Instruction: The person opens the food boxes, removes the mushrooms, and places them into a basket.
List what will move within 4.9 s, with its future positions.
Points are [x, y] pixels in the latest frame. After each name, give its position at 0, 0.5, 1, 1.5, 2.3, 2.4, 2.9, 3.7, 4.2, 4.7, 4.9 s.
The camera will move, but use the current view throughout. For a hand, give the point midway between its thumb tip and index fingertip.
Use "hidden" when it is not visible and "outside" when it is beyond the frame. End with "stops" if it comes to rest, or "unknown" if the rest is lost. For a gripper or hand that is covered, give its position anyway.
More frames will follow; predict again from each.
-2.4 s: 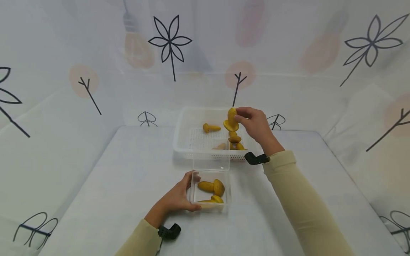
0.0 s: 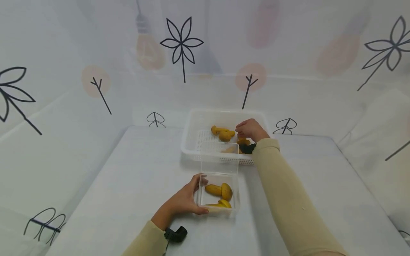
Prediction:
slender bright yellow mushroom: [220, 205] [220, 205] [220, 205] [220, 205] [220, 205] [220, 205] [220, 205] [220, 205] [219, 204] [218, 199] [219, 196]
right hand: [242, 129] [243, 127] [246, 126] [245, 137] [232, 167] [230, 172] [227, 188] [228, 202] [228, 205] [228, 195] [229, 194]

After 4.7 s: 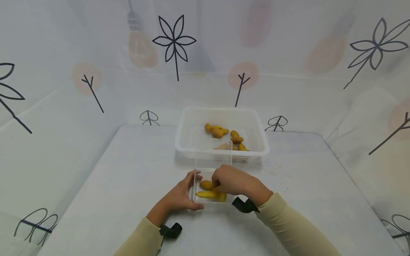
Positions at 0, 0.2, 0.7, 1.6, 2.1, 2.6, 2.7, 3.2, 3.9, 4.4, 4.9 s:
slender bright yellow mushroom: [211, 195] [212, 192] [213, 180] [213, 158] [213, 141] [214, 127] [215, 126] [218, 124] [220, 133] [215, 141] [213, 142]
right hand: [221, 191] [222, 189] [223, 179] [224, 156] [226, 140] [226, 127] [227, 126] [231, 125] [231, 132] [230, 135] [236, 135]

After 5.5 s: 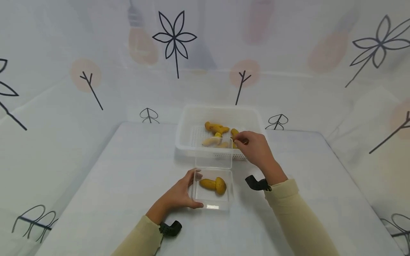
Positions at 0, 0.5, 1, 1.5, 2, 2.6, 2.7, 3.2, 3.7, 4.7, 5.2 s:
large ochre mushroom: [213, 185] [213, 185] [213, 185] [213, 185] [209, 185] [210, 189] [210, 189] [210, 186] [212, 175] [226, 136] [232, 127]
right hand: [240, 142] [230, 162] [219, 181] [219, 187] [221, 188] [220, 194] [220, 194] [220, 193] [223, 183] [237, 144] [243, 134]

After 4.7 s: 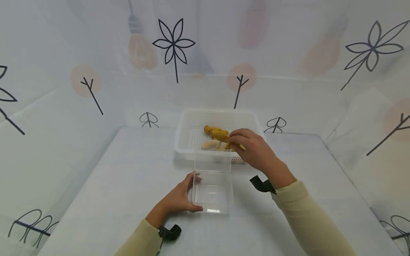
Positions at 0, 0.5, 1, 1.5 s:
large ochre mushroom: [225, 139] [230, 130] [233, 131] [234, 134]
right hand: [236, 147] [241, 137] [243, 137] [245, 140]

